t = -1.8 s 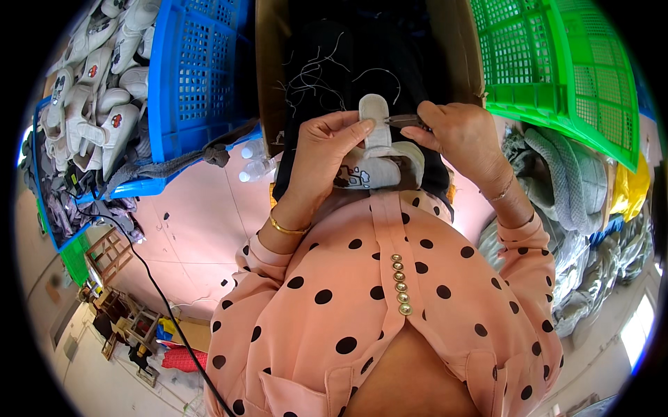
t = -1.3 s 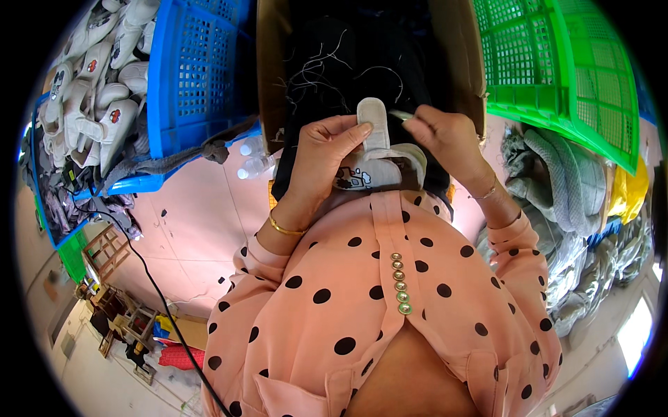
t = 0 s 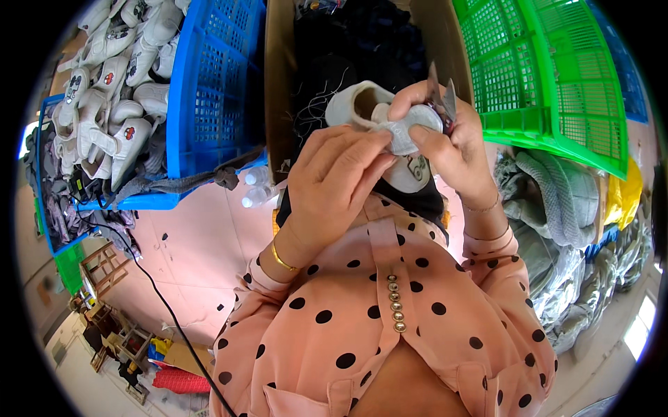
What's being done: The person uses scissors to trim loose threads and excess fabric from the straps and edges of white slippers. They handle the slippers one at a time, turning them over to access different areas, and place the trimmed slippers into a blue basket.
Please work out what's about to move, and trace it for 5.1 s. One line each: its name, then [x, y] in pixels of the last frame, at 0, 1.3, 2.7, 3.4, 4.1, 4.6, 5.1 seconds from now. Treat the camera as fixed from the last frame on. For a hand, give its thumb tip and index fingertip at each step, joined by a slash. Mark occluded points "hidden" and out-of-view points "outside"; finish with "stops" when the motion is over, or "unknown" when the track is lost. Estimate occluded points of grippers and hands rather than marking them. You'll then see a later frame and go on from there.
white slipper with tractor print: [388, 130] [378, 197] [373, 201] [378, 198] [378, 197] [382, 193] [375, 194]
small thread scissors: [444, 102] [400, 169] [390, 174] [400, 163] [409, 132] [390, 139] [389, 142]
left hand: [383, 156]/[387, 136] [362, 166]/[367, 167] [362, 166]/[366, 175] [362, 166]/[366, 168] [365, 165]/[371, 165] [378, 171]/[374, 159] [359, 155]/[357, 158]
right hand: [409, 126]/[397, 109] [396, 179]/[423, 174] [393, 163]/[396, 186] [400, 176]/[426, 166] [402, 151]/[413, 149] [378, 150]/[378, 162] [377, 151]/[386, 154]

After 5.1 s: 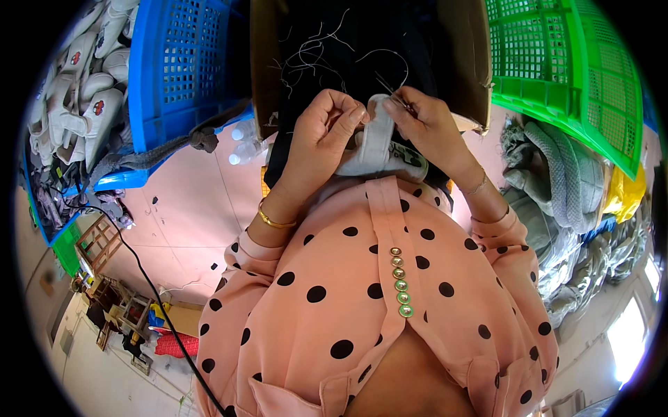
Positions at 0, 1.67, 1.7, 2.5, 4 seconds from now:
small thread scissors: [397, 97] [409, 101] [407, 103] [406, 98] [409, 115]
left hand: [361, 111]/[359, 114] [365, 119]/[359, 113] [363, 117]/[358, 113] [333, 98]/[334, 92] [368, 113]/[372, 114]
right hand: [383, 107]/[393, 110] [391, 114]/[414, 108] [393, 118]/[419, 109] [399, 113]/[429, 110] [408, 128]/[442, 122]

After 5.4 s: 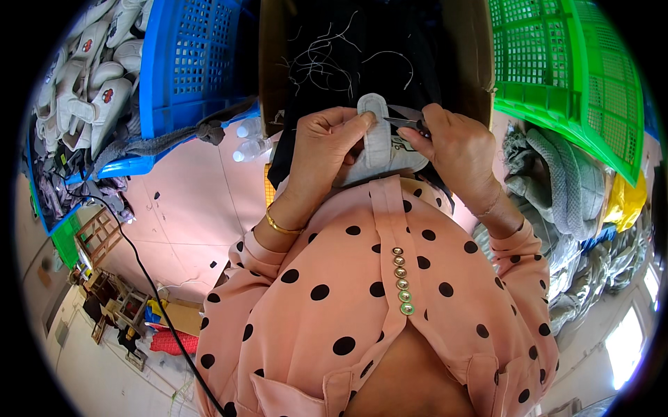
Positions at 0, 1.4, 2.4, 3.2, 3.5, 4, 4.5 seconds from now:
small thread scissors: [410, 121] [412, 119] [411, 111] [411, 113] [411, 113] [411, 112] [418, 95]
right hand: [402, 131]/[436, 131] [410, 129]/[442, 125] [411, 123]/[444, 121] [403, 124]/[440, 126] [404, 124]/[442, 126] [404, 122]/[442, 124] [405, 114]/[423, 121]

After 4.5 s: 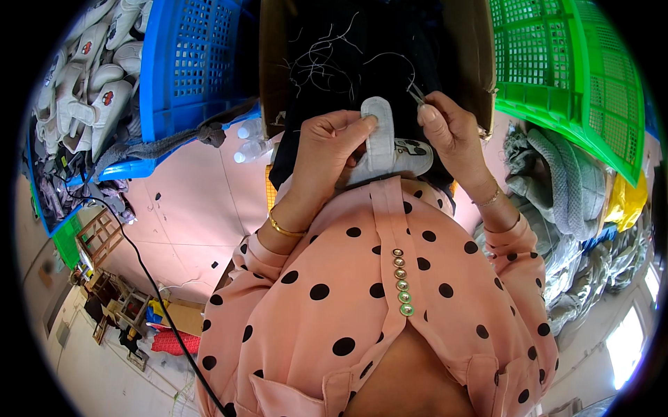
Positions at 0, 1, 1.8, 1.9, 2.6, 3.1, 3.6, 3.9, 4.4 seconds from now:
white slipper with tractor print: [383, 156] [383, 157] [384, 152] [384, 153] [393, 124] [352, 47] [395, 135] [383, 135] [375, 163]
small thread scissors: [419, 97] [418, 105] [403, 101] [411, 78] [448, 66] [485, 68] [483, 68] [445, 58] [420, 112]
left hand: [374, 121]/[377, 122] [375, 124]/[379, 124] [373, 122]/[380, 124] [373, 123]/[380, 125] [380, 115]/[386, 95] [388, 86]/[394, 73] [397, 117]/[398, 86] [381, 100]/[377, 94] [369, 104]/[372, 114]
right hand: [406, 117]/[424, 123] [416, 123]/[444, 115] [396, 112]/[409, 100] [425, 86]/[435, 80] [420, 69]/[408, 78] [440, 70]/[451, 39] [454, 74]/[443, 42] [423, 65]/[426, 48] [395, 122]/[398, 110]

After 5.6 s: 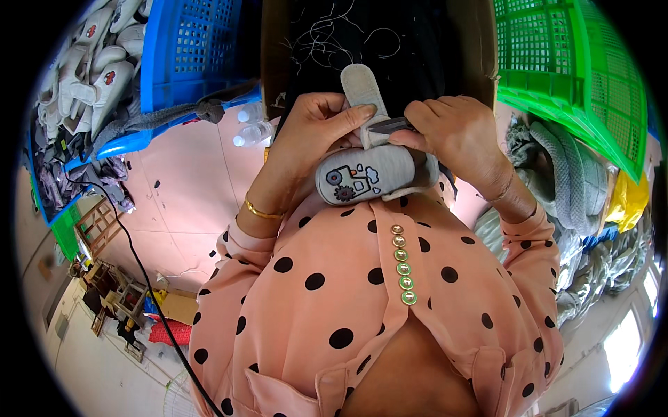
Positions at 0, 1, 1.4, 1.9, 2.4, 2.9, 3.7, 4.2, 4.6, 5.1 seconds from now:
small thread scissors: [394, 126] [408, 115] [405, 100] [407, 91] [415, 111] [407, 121] [416, 107] [404, 124] [403, 125] [400, 111]
left hand: [374, 106]/[374, 121] [373, 110]/[377, 120] [376, 125]/[370, 112] [333, 83]/[330, 81] [378, 113]/[376, 114] [374, 113]/[374, 116] [373, 112]/[375, 119] [373, 111]/[369, 122] [375, 113]/[370, 122] [377, 115]/[379, 122]
right hand: [394, 137]/[426, 125] [403, 136]/[422, 124] [387, 118]/[380, 116] [391, 105]/[387, 118] [409, 128]/[432, 112] [406, 135]/[436, 129] [405, 132]/[422, 118] [408, 136]/[439, 129] [407, 137]/[437, 132] [389, 140]/[410, 105]

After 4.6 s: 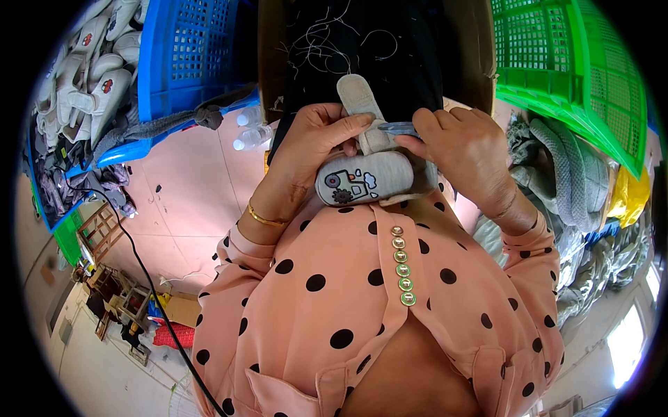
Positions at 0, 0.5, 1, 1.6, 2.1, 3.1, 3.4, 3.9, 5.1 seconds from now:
white slipper with tractor print: [375, 172] [376, 172] [380, 151] [384, 66] [404, 74] [366, 117] [364, 119] [372, 138] [379, 166]
small thread scissors: [401, 128] [398, 114] [431, 62] [480, 71] [472, 59] [412, 90] [397, 99] [401, 90] [396, 138]
left hand: [372, 116]/[367, 126] [374, 118]/[377, 126] [369, 103]/[376, 102] [317, 50]/[328, 43] [357, 123]/[359, 108] [355, 123]/[359, 105] [358, 102]/[365, 87] [367, 101]/[368, 101] [362, 136]/[369, 133]
right hand: [405, 140]/[435, 134] [387, 143]/[407, 108] [436, 73]/[452, 65] [453, 79]/[465, 69] [445, 65]/[441, 74] [391, 99]/[388, 89] [380, 103]/[381, 88] [387, 99]/[386, 97] [395, 152]/[419, 141]

